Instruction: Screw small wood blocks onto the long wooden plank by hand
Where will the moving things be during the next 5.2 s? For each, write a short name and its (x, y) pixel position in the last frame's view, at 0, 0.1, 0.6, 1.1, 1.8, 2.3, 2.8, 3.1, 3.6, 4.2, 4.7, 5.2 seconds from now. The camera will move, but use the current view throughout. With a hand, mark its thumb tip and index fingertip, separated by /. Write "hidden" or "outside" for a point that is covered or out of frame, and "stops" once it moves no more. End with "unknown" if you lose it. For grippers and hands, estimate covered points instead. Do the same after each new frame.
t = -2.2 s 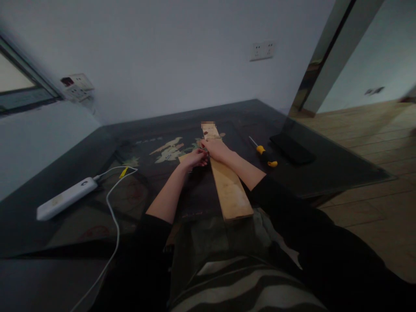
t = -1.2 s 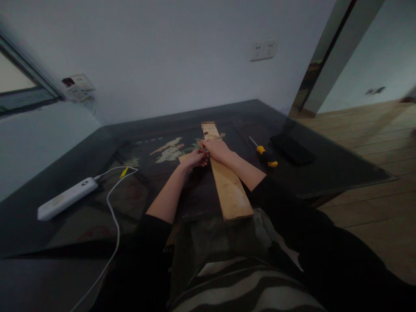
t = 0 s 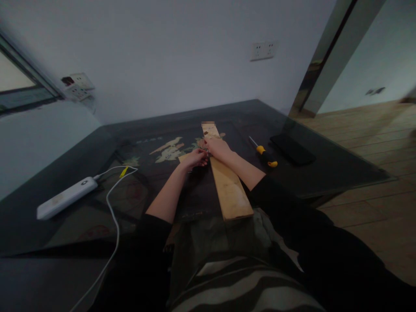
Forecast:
small metal screw: hidden hidden hidden (205, 140) (204, 141) (205, 141) (170, 142) (162, 152) (165, 157) hidden hidden hidden
left hand: (208, 154)/(207, 154) (208, 154)/(207, 154) (210, 153)/(207, 154) (208, 153)/(206, 154) (206, 150)/(205, 143) (207, 150)/(205, 140) (171, 144)/(171, 142) (161, 154)/(161, 153) (166, 158)/(164, 160) (163, 155)/(162, 155) (204, 150)/(203, 151) (209, 151)/(205, 155)

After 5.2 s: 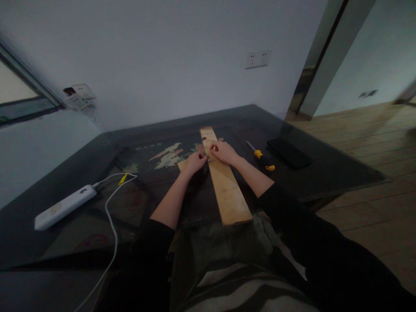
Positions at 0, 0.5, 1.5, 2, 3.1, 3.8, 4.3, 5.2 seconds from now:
right hand: (212, 152)/(210, 152) (210, 153)/(209, 153) (204, 157)/(203, 154) (204, 158)/(203, 156) (205, 160)/(202, 155) stops

